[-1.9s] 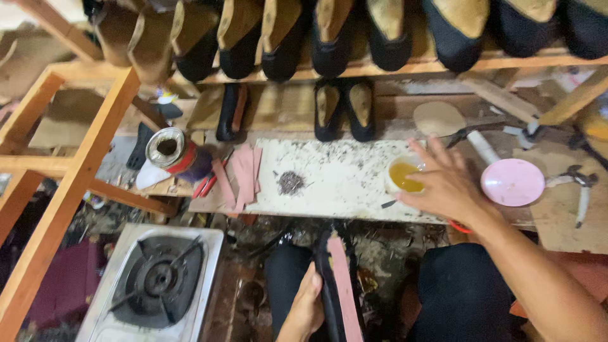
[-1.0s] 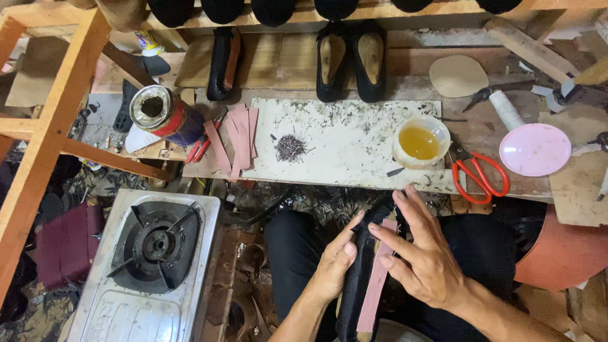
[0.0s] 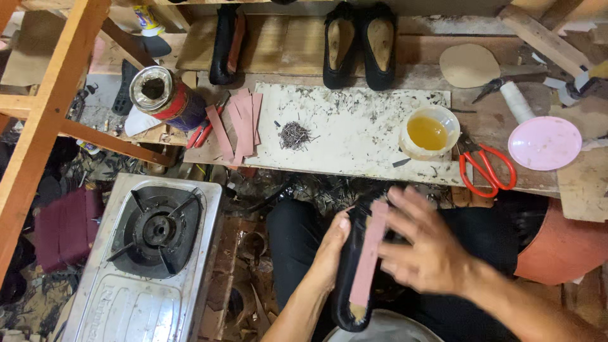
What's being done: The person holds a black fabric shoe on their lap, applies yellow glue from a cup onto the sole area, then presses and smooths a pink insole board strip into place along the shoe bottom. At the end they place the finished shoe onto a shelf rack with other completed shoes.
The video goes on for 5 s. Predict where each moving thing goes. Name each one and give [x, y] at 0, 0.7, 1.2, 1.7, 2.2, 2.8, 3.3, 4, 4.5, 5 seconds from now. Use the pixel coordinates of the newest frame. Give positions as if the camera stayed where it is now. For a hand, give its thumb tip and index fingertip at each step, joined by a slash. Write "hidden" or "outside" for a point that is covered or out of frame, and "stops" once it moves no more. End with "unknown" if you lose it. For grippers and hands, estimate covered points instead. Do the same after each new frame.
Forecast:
black fabric shoe with pink sole strip: [363, 260] [337, 240] [370, 234] [370, 230] [354, 227] [344, 225] [365, 217] [372, 233] [371, 227] [368, 240]
left hand: [344, 218]/[364, 209] [311, 231]/[331, 213] [348, 229]/[358, 199] [351, 221]/[359, 195] [335, 216]/[343, 196] [321, 213]/[332, 193] [346, 204]/[358, 183] [354, 211]/[373, 206] [354, 215]/[363, 195] [352, 229]/[360, 204]
right hand: [383, 266]/[375, 251] [421, 157]/[434, 153] [374, 265]/[361, 237] [378, 279]/[364, 261] [387, 250]/[382, 233] [414, 164]/[426, 161] [368, 278]/[351, 253] [368, 304]/[352, 289] [371, 296]/[356, 278] [375, 267]/[362, 249]

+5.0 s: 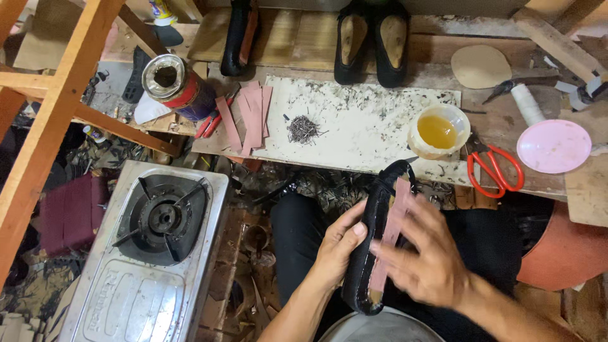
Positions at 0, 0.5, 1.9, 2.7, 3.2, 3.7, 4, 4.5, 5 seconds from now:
black fabric shoe with pink sole strip: [379, 237] [365, 240] [375, 248] [374, 252] [372, 249] [362, 241] [347, 222] [360, 242] [363, 218]
left hand: [363, 225]/[371, 202] [347, 233]/[353, 201] [359, 241]/[372, 191] [362, 246]/[371, 197] [365, 229]/[370, 191] [348, 211]/[352, 184] [296, 197]/[332, 185] [320, 229]/[360, 208] [336, 212]/[354, 188]
right hand: [387, 264]/[374, 246] [413, 194]/[409, 180] [385, 243]/[371, 224] [390, 243]/[379, 225] [385, 237]/[379, 220] [400, 232]/[392, 208] [414, 226]/[396, 198] [417, 149]/[434, 130] [428, 192]/[419, 196]

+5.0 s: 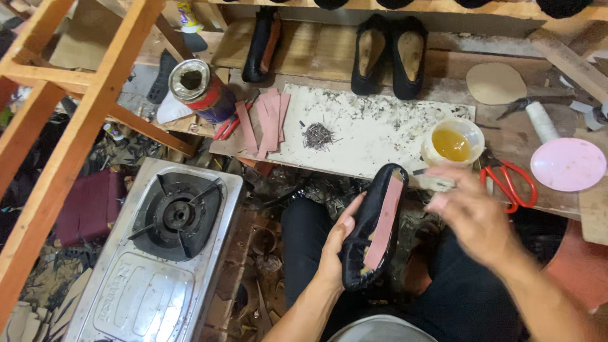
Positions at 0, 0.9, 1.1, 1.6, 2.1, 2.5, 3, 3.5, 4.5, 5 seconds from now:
black fabric shoe with pink sole strip: [374, 226] [390, 229] [386, 230] [387, 237] [387, 241] [383, 235] [376, 235] [374, 235] [380, 231] [374, 232]
left hand: [348, 219]/[366, 196] [366, 218]/[380, 195] [365, 218]/[380, 197] [364, 223]/[382, 210] [362, 224]/[385, 217] [363, 221]/[376, 207] [356, 220]/[370, 206] [356, 220]/[370, 207] [360, 231]/[366, 204] [347, 227]/[364, 205]
right hand: [440, 204]/[431, 208] [383, 283]/[370, 259] [391, 269]/[379, 246] [379, 301]/[365, 282] [376, 297]/[364, 281] [378, 303]/[367, 286] [440, 177]/[449, 159] [392, 260]/[387, 239] [379, 283]/[369, 264] [389, 265]/[380, 241]

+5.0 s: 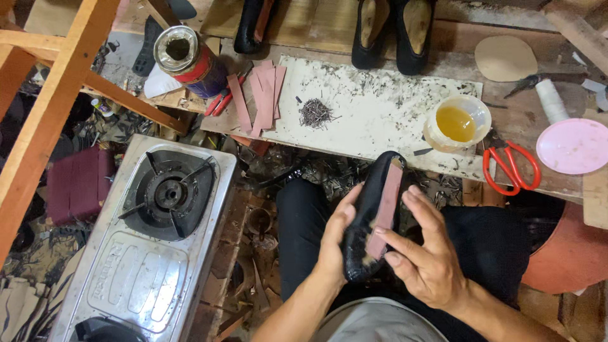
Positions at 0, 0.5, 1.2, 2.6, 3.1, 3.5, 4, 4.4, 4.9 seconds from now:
black fabric shoe with pink sole strip: [375, 217] [367, 214] [358, 236] [371, 217] [382, 233] [373, 223] [358, 227] [365, 220] [372, 220]
left hand: [347, 211]/[365, 188] [335, 202]/[359, 187] [339, 225]/[351, 199] [356, 216]/[356, 186] [357, 235]/[373, 202] [354, 220]/[361, 190] [337, 218]/[345, 192] [345, 214]/[351, 186] [356, 212]/[360, 185]
right hand: [389, 250]/[381, 227] [379, 260]/[373, 243] [448, 143]/[461, 141] [374, 269]/[366, 245] [407, 223]/[396, 205] [377, 261]/[366, 240] [435, 147]/[453, 126] [405, 221]/[406, 197] [376, 260]/[365, 240]

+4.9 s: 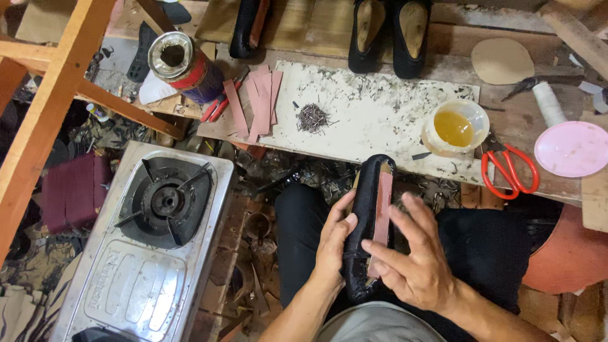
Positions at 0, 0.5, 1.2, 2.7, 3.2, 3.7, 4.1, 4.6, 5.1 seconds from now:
black fabric shoe with pink sole strip: [370, 227] [364, 226] [365, 224] [355, 242] [368, 249] [370, 252] [371, 250] [370, 248] [349, 217]
left hand: [353, 219]/[357, 192] [348, 215]/[354, 192] [349, 213]/[355, 189] [335, 229]/[350, 203] [349, 238]/[364, 209] [354, 250]/[367, 215] [354, 251]/[367, 215] [349, 245]/[361, 209] [336, 230]/[321, 178]
right hand: [374, 268]/[362, 248] [394, 235]/[395, 219] [384, 247]/[381, 217] [456, 150]/[454, 160] [396, 229]/[391, 202] [414, 216]/[409, 195] [412, 216]/[411, 193] [415, 209]/[414, 184] [393, 268]/[390, 208]

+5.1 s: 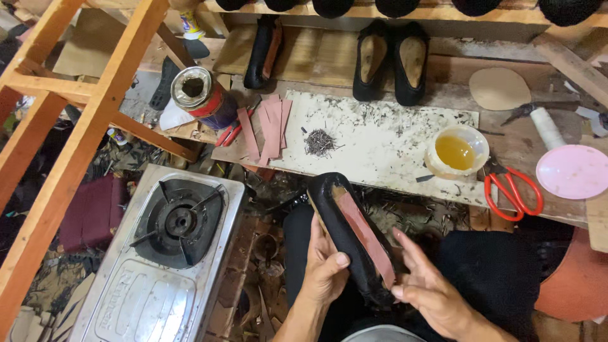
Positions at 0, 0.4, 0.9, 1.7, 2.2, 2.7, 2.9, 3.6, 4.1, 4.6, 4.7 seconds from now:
black fabric shoe with pink sole strip: [353, 239] [377, 287] [367, 250] [379, 244] [376, 243] [361, 252] [362, 262] [373, 261] [368, 258] [377, 272] [375, 268]
left hand: [341, 252]/[326, 202] [326, 251]/[379, 253] [342, 246]/[358, 225] [360, 242]/[367, 216] [362, 241]/[365, 216] [338, 246]/[351, 225] [335, 255]/[353, 232] [346, 256]/[368, 230] [340, 255]/[363, 228] [358, 281]/[368, 240] [357, 277]/[366, 238]
right hand: [399, 292]/[395, 231] [426, 244]/[408, 197] [441, 159]/[457, 161] [379, 299]/[370, 275] [380, 298]/[371, 280] [440, 177]/[446, 161] [426, 168]/[446, 135] [384, 285]/[373, 266] [376, 289]/[371, 261] [402, 239]/[402, 214] [399, 243]/[398, 216]

